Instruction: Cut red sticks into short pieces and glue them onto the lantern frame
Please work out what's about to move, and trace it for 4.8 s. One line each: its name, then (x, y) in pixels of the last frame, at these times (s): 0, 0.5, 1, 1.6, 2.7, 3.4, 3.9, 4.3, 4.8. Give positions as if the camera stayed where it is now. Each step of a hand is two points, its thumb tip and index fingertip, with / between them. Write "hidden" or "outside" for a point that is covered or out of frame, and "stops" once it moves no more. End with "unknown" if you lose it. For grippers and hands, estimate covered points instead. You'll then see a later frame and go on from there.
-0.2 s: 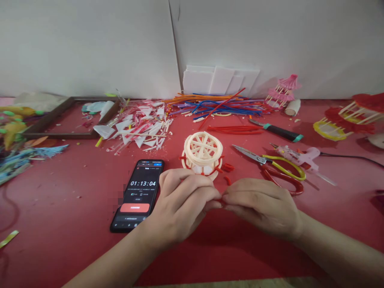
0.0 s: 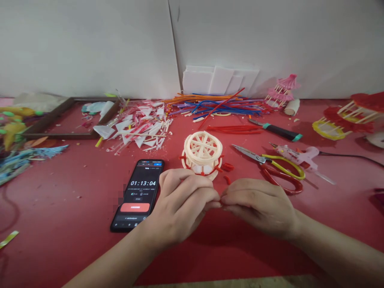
short red stick piece: (220, 201) (222, 206) (222, 200) (229, 182) (219, 174) (216, 179) stops
left hand: (215, 195)/(216, 202) (212, 201)/(215, 207) (207, 195)/(216, 201) (210, 190)/(211, 177) (205, 181)/(202, 165) (206, 178)/(204, 158) (206, 179)/(204, 158) (206, 181)/(207, 180) (205, 180)/(210, 178)
right hand: (229, 207)/(222, 207) (234, 207)/(223, 212) (236, 201)/(226, 206) (239, 185)/(235, 188) (227, 179)/(231, 188) (229, 186)/(227, 194) (226, 187)/(228, 198) (226, 187)/(227, 196) (224, 188)/(225, 195)

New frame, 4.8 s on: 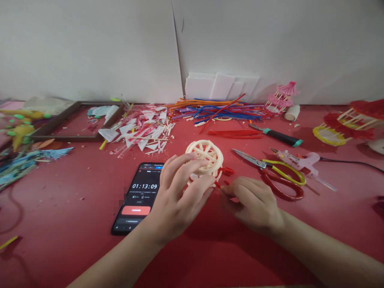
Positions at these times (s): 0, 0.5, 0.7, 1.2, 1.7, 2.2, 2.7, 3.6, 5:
left hand: (206, 184)/(210, 182) (203, 183)/(209, 182) (204, 183)/(212, 184) (204, 183)/(213, 181) (204, 183)/(212, 180) (205, 183)/(212, 179) (203, 183)/(210, 175) (205, 184)/(211, 172) (204, 184)/(214, 180)

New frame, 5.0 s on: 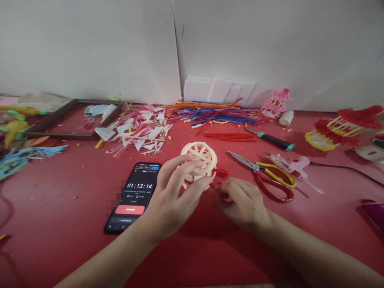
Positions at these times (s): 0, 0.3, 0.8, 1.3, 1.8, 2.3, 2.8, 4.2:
pink hot glue gun: (292, 165) (292, 165) (292, 165) (292, 165) (292, 165) (290, 159) (264, 186) (253, 184)
short red stick piece: (212, 186) (212, 187) (212, 186) (211, 185) (202, 186) stops
left hand: (198, 185)/(208, 181) (199, 184)/(208, 181) (199, 184)/(208, 182) (198, 184)/(205, 181) (193, 184)/(197, 174) (192, 180)/(195, 165) (192, 181)/(198, 166) (197, 187)/(206, 177)
right hand: (218, 191)/(219, 201) (217, 192)/(219, 203) (217, 192)/(218, 202) (217, 194)/(215, 194) (309, 169)/(296, 156) (302, 162)/(295, 153) (262, 191)/(255, 182) (256, 190)/(255, 189)

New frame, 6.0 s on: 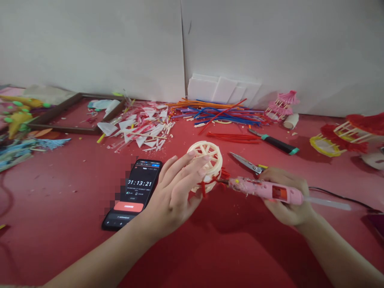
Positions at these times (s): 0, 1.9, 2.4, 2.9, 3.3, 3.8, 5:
pink hot glue gun: (265, 190) (291, 166) stops
short red stick piece: (203, 189) (196, 186) stops
right hand: (264, 192)/(263, 193) (286, 158)/(285, 157) (286, 157)/(287, 157) (292, 159)/(289, 155) (294, 160)/(290, 154) (294, 159)/(290, 153) (299, 173)/(288, 166)

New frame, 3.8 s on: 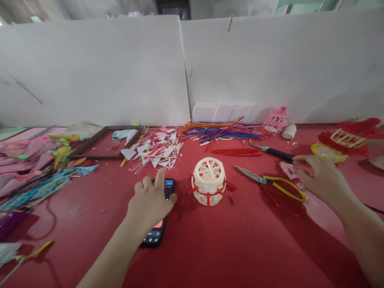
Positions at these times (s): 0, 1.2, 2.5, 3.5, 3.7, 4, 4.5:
pink hot glue gun: (291, 172) (295, 175) (273, 188) stops
short red stick piece: (231, 199) (231, 199) (231, 202) (235, 220) (235, 222) (234, 221) (238, 226)
left hand: (171, 192)/(159, 169) (207, 203)/(193, 164) (182, 191)/(173, 172) (228, 225)/(227, 229) (228, 227)/(228, 230) (228, 226)/(232, 226) (227, 230)/(232, 229)
right hand: (298, 167)/(294, 161) (309, 180)/(296, 174) (231, 205)/(231, 210) (239, 225)/(236, 222) (242, 225)/(237, 225) (241, 226)/(239, 227) (244, 228)/(240, 233)

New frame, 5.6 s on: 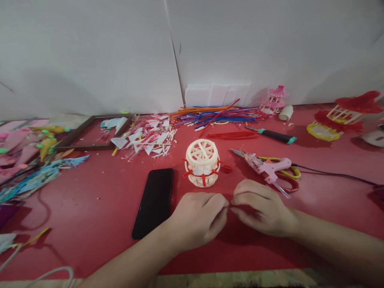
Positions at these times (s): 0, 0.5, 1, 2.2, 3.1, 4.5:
cream round lantern frame: (202, 162) (202, 162) (202, 162) (202, 162) (202, 162) (215, 171)
short red stick piece: (203, 180) (203, 180) (203, 180) (203, 180) (203, 180) (218, 193)
short red stick piece: (230, 206) (231, 208) (232, 210) (230, 207) (234, 199) (231, 183)
left hand: (222, 210)/(223, 213) (223, 214)/(225, 218) (219, 214)/(223, 216) (220, 211)/(219, 215) (217, 211)/(201, 198) (213, 189)/(199, 157)
right hand: (236, 208)/(233, 210) (238, 210)/(234, 215) (237, 209)/(232, 213) (237, 206)/(235, 212) (241, 200)/(238, 204) (240, 186)/(241, 191)

